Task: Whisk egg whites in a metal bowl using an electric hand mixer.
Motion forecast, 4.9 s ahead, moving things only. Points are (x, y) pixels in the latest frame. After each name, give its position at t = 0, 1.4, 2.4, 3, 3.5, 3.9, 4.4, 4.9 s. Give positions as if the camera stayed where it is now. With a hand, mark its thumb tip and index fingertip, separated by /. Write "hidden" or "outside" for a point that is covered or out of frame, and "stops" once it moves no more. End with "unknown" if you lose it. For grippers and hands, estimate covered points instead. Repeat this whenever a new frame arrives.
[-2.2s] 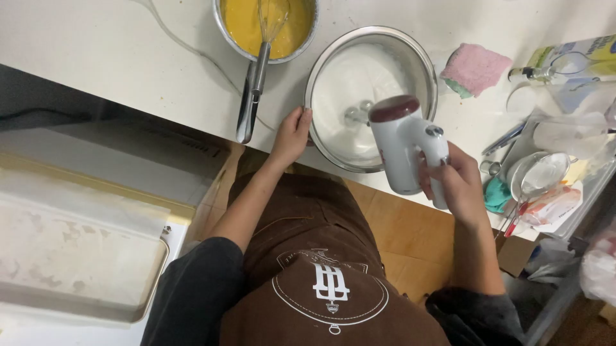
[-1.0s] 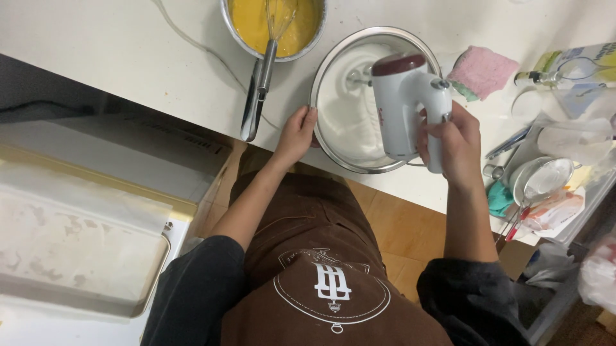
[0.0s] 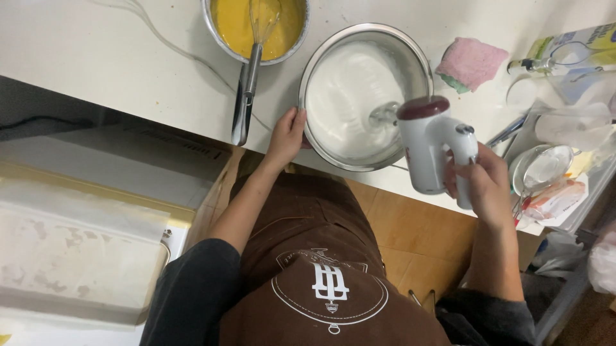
white and maroon electric hand mixer: (429, 142) (382, 154) (408, 99) (372, 133) (397, 163) (416, 137) (394, 117) (417, 156)
right hand: (463, 173)/(450, 156) (409, 184)/(399, 173) (432, 125)/(426, 113) (400, 164)/(392, 155) (428, 192)/(417, 184) (448, 171)/(435, 154) (423, 147)/(413, 131) (451, 185)/(437, 171)

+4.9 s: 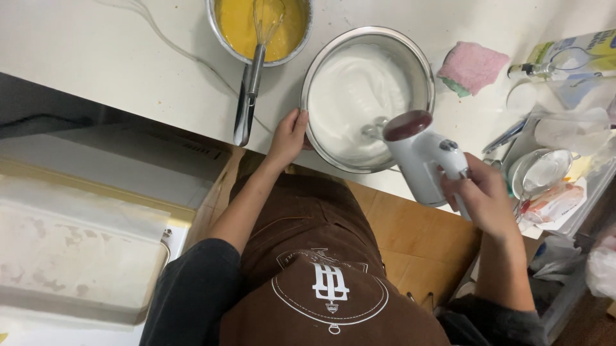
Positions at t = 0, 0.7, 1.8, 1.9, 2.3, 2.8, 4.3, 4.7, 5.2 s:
white and maroon electric hand mixer: (420, 157) (403, 97) (413, 167) (423, 164) (437, 117) (389, 102) (392, 105) (412, 143) (430, 127)
right hand: (454, 186)/(440, 172) (420, 117)/(420, 109) (439, 197)/(436, 184) (449, 190)/(445, 176) (461, 142)/(455, 130) (409, 125)/(408, 117) (410, 127)/(409, 120) (431, 166)/(432, 162) (453, 150)/(447, 144)

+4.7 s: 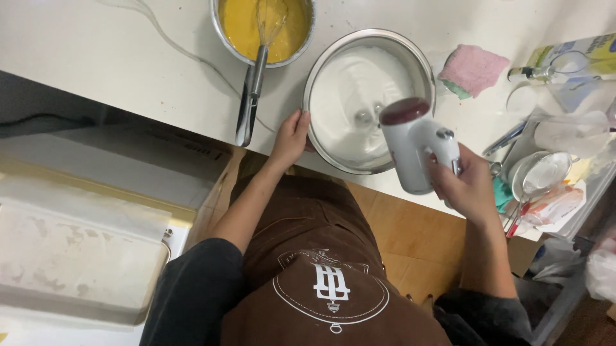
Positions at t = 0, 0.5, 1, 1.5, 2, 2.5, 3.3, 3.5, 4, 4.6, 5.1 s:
white and maroon electric hand mixer: (414, 143) (432, 127) (441, 130) (421, 167) (378, 147) (395, 102) (411, 168) (412, 137) (423, 110) (440, 141) (408, 92)
right hand: (433, 166)/(433, 162) (455, 150)/(449, 144) (463, 150)/(460, 146) (445, 191)/(438, 174) (396, 172)/(397, 171) (408, 124)/(409, 120) (430, 187)/(428, 184) (430, 158)/(431, 160) (440, 130)/(441, 130) (462, 161)/(457, 156) (425, 106)/(425, 106)

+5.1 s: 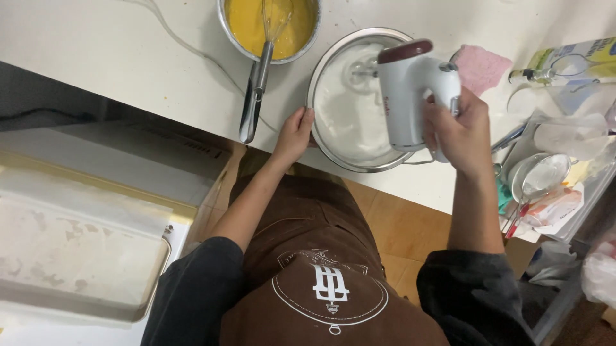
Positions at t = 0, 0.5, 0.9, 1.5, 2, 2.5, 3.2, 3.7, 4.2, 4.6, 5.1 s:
white and maroon electric hand mixer: (411, 92) (377, 130) (406, 166) (437, 108) (377, 116) (398, 165) (416, 104) (434, 155) (438, 104) (392, 103) (387, 155)
right hand: (428, 107)/(428, 107) (397, 148)/(397, 146) (426, 186)/(426, 180) (456, 130)/(453, 121) (395, 135)/(399, 135) (421, 190)/(423, 187) (432, 124)/(432, 119) (458, 174)/(454, 168) (459, 123)/(456, 118) (410, 120)/(409, 117) (407, 177)/(408, 174)

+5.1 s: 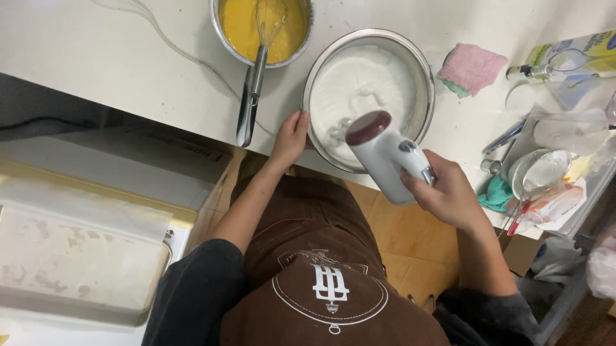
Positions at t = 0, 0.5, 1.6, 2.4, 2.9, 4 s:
white and maroon electric hand mixer: (384, 156) (432, 154) (403, 153) (391, 118) (380, 132) (403, 178)
right hand: (404, 178)/(405, 174) (454, 174)/(450, 168) (413, 184)/(416, 182) (403, 147)/(405, 142) (393, 163)/(396, 157) (416, 206)/(422, 208)

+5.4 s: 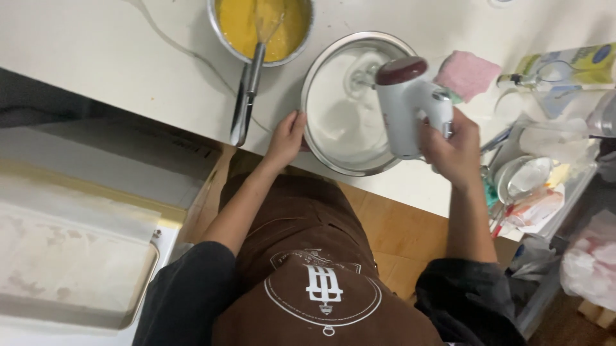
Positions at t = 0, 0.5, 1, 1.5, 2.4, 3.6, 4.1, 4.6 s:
white and maroon electric hand mixer: (408, 106) (383, 133) (410, 159) (407, 126) (400, 143) (392, 121) (402, 154) (403, 171)
right hand: (425, 127)/(425, 127) (400, 156)/(403, 157) (428, 180)/(430, 180) (422, 149)/(422, 146) (413, 168)/(415, 165) (407, 146)/(407, 143) (416, 179)/(416, 176) (417, 196)/(418, 195)

